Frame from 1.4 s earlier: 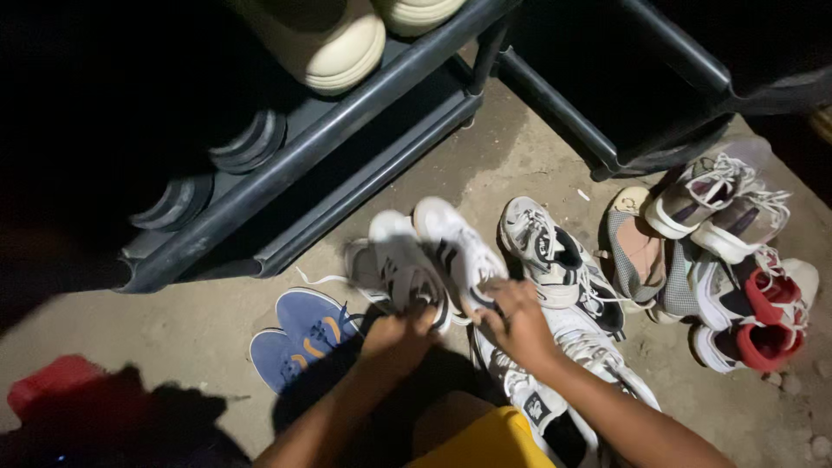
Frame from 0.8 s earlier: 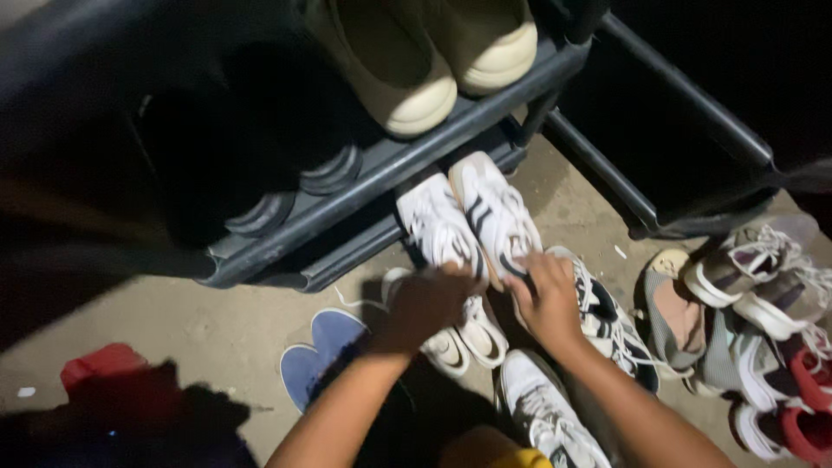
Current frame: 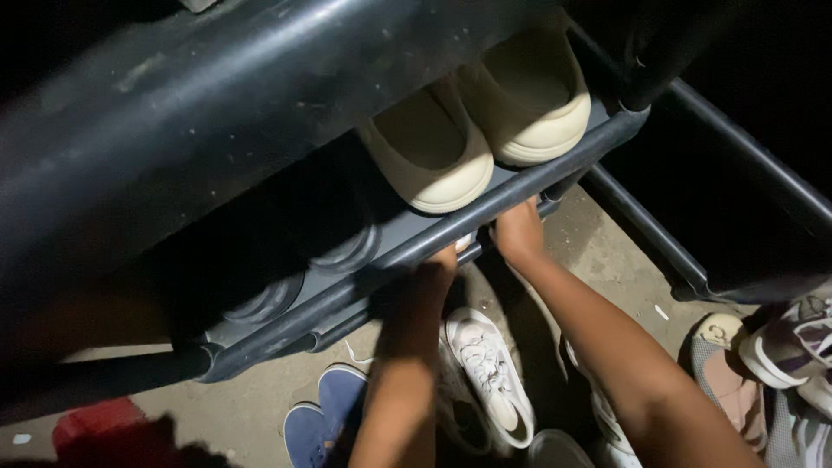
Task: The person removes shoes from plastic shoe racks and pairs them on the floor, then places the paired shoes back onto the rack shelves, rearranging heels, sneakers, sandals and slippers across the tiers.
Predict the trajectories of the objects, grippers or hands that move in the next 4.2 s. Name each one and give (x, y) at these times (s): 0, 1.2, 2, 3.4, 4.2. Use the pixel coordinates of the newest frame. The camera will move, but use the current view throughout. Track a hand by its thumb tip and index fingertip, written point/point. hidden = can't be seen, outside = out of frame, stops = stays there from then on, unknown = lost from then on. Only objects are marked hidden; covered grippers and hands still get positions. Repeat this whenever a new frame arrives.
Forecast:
white sneaker with black stripes: (464, 242) (460, 213) stops
plain white canvas shoe: (458, 396) (429, 376) (370, 415) (344, 287) (352, 281)
plain white canvas shoe: (490, 374) (485, 343) (462, 328) hidden hidden
left hand: (447, 218)/(433, 199) (476, 457)/(478, 429) outside/(429, 447) (341, 282)/(340, 277) (336, 279)/(335, 269)
right hand: (498, 220)/(495, 198) (502, 433)/(496, 406) (495, 449)/(494, 431) (394, 264)/(389, 258) (394, 271)/(386, 266)

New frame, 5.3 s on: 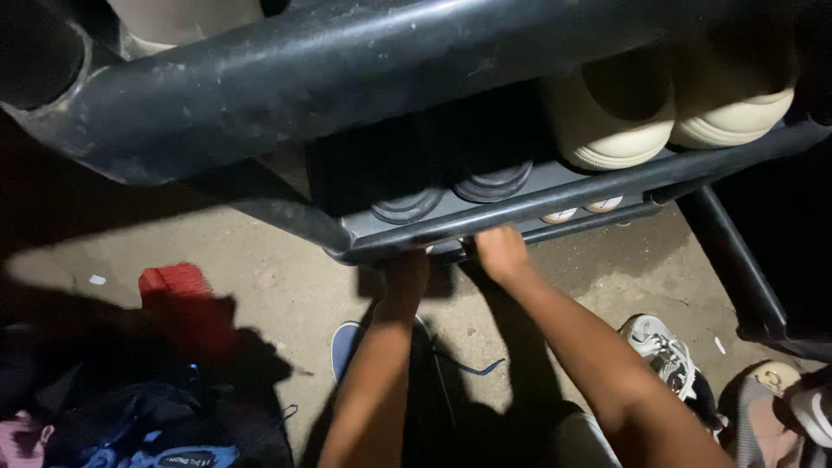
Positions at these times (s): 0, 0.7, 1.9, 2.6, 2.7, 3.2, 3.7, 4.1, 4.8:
white sneaker with black stripes: (559, 214) (537, 216) (567, 237) stops
plain white canvas shoe: (439, 247) (403, 268) stops
blue sneaker with orange stripe: (347, 351) (347, 351) (347, 351) (391, 388) (407, 384) (439, 368) (426, 327) (423, 321) (447, 313)
blue sneaker with orange stripe: (424, 354) hidden (390, 366) (511, 404) (543, 415) (565, 454) (517, 385) (482, 358) (507, 357)
left hand: (422, 242)/(417, 226) (424, 286)/(416, 281) outside/(362, 465) outside/(427, 442) outside/(430, 441) (483, 464)/(480, 414) (438, 414)/(446, 382) (448, 421)/(454, 377) (462, 404)/(456, 363)
right hand: (485, 242)/(487, 245) (530, 223)/(542, 199) (445, 442)/(438, 433) outside/(551, 458) outside/(579, 467) outside (511, 462)/(516, 441) (471, 447)/(467, 429) (491, 424)/(497, 413)

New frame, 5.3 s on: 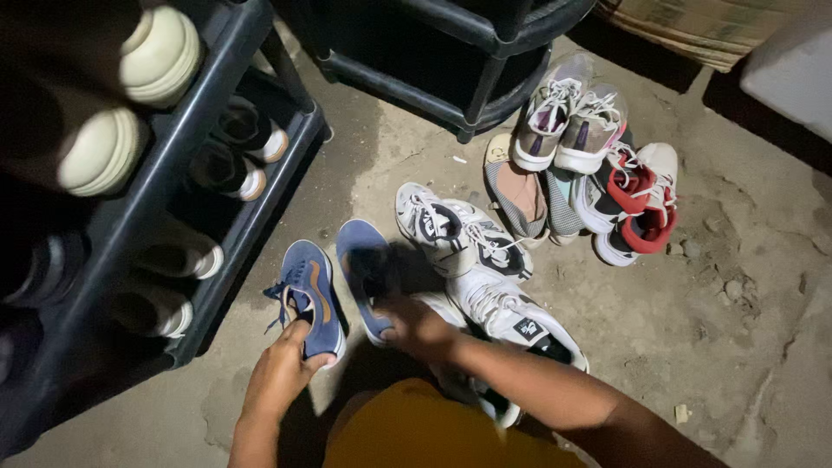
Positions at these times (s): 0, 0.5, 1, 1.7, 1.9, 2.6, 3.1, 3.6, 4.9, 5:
blue sneaker with orange stripe: (311, 302) (319, 268) (342, 233) (318, 280) (320, 274) (324, 290) stops
blue sneaker with orange stripe: (369, 277) (382, 249) (412, 213) (370, 264) (369, 263) (376, 277) stops
white Nike sneaker with black swoosh: (471, 371) (471, 371) (471, 371) (471, 371) (471, 371) (480, 362) (452, 376) (343, 315) hidden hidden
white Nike sneaker with black swoosh: (515, 322) (515, 322) (515, 322) (515, 322) (515, 322) (538, 326) (556, 351) (597, 326) outside outside
left hand: (331, 360)/(307, 339) (332, 321)/(308, 295) (331, 287)/(338, 256) (317, 337)/(327, 317) (320, 343)/(325, 330) (561, 436)/(539, 420) (463, 388)/(445, 357) (405, 358)/(381, 325) unknown
right hand: (384, 338)/(378, 308) (404, 296)/(399, 276) (450, 242)/(451, 218) (385, 317)/(380, 306) (372, 331)/(365, 314) (602, 406)/(580, 375) (613, 415)/(594, 384) (689, 407)/(683, 391) unknown

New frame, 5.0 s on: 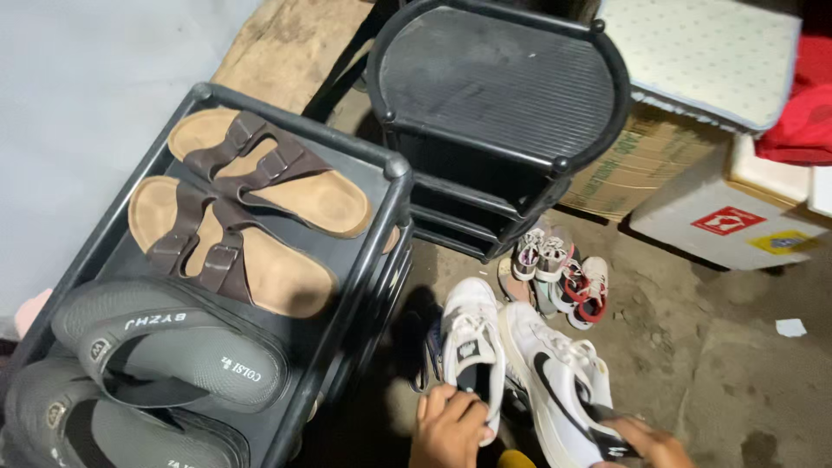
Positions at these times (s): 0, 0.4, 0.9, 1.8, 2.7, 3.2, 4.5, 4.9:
white Nike sneaker with black swoosh: (472, 351) (487, 283) (479, 135) (524, 68) (529, 93) stops
white Nike sneaker with black swoosh: (556, 383) (566, 320) (566, 193) (578, 84) (577, 105) stops
left hand: (489, 430)/(484, 411) (504, 381)/(502, 364) (495, 211)/(488, 195) (519, 118)/(527, 96) (452, 366)/(435, 334) (484, 399)/(470, 367) outside outside
right hand: (603, 465)/(603, 421) (598, 422)/(612, 378) (591, 275)/(606, 238) (554, 142)/(565, 115) (574, 335)/(585, 298) (600, 380)/(617, 346) outside/(683, 443) outside/(665, 455)

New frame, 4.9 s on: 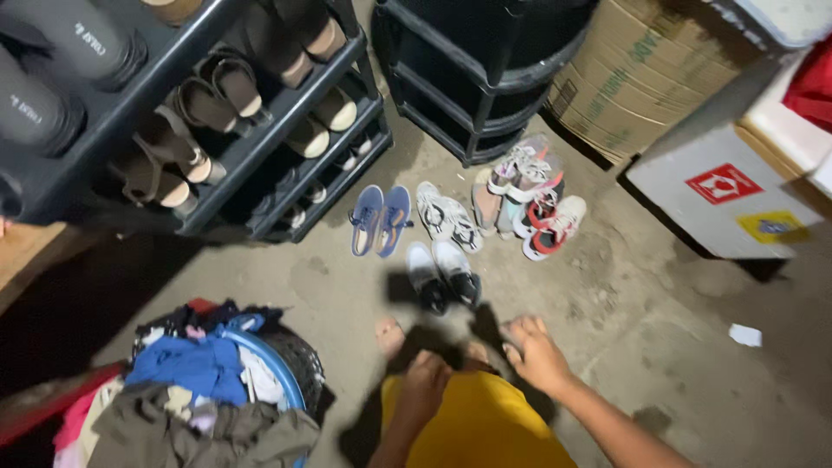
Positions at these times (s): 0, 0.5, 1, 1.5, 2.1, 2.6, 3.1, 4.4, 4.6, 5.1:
grey and white high-top sneaker: (426, 277) (426, 277) (409, 278) (412, 285) (395, 326) (372, 265) (282, 116) outside outside outside
grey and white high-top sneaker: (456, 272) (456, 272) (442, 284) (455, 294) (461, 331) (512, 274) (464, 216) outside outside outside
left hand: (448, 373)/(442, 373) (425, 321)/(424, 314) (405, 305)/(402, 295) (421, 311)/(417, 297) (401, 347)/(393, 324) (381, 320)/(366, 302) (296, 191)/(274, 173) outside outside outside
right hand: (508, 351)/(504, 332) (456, 317)/(454, 307) (455, 312)/(455, 307) (466, 320)/(462, 314) (488, 357)/(479, 347) (547, 312)/(556, 295) (507, 273)/(518, 260) outside outside outside

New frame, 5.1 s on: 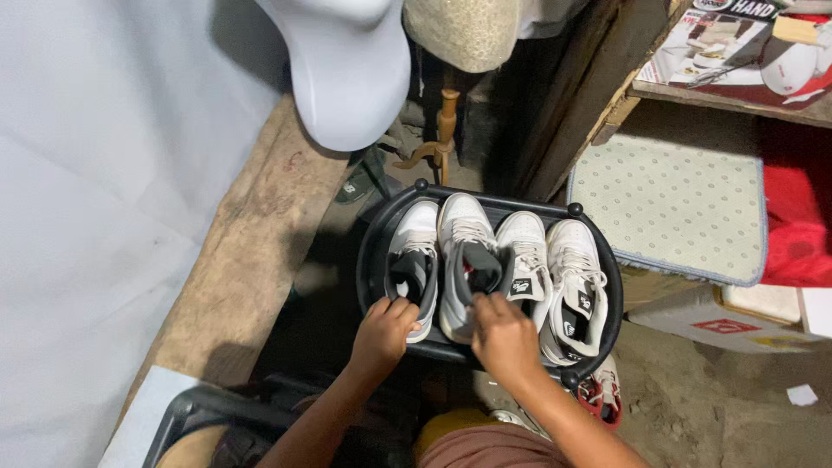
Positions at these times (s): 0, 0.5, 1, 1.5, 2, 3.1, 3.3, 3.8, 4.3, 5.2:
grey and white high-top sneaker: (413, 264) (403, 252) (403, 251) (404, 253) (411, 251) (467, 298) stops
grey and white high-top sneaker: (468, 260) (466, 260) (458, 261) (457, 262) (463, 258) (531, 330) stops
left hand: (418, 316)/(414, 315) (398, 306)/(391, 308) (402, 312)/(403, 307) (409, 321)/(405, 313) (414, 327)/(407, 311) (429, 429)/(405, 401) (443, 444)/(428, 407) outside/(501, 456) outside outside
right hand: (478, 319)/(477, 298) (463, 333)/(465, 316) (454, 325)/(458, 310) (454, 330)/(460, 312) (457, 330)/(463, 316) outside/(670, 465) outside outside outside outside/(587, 445)

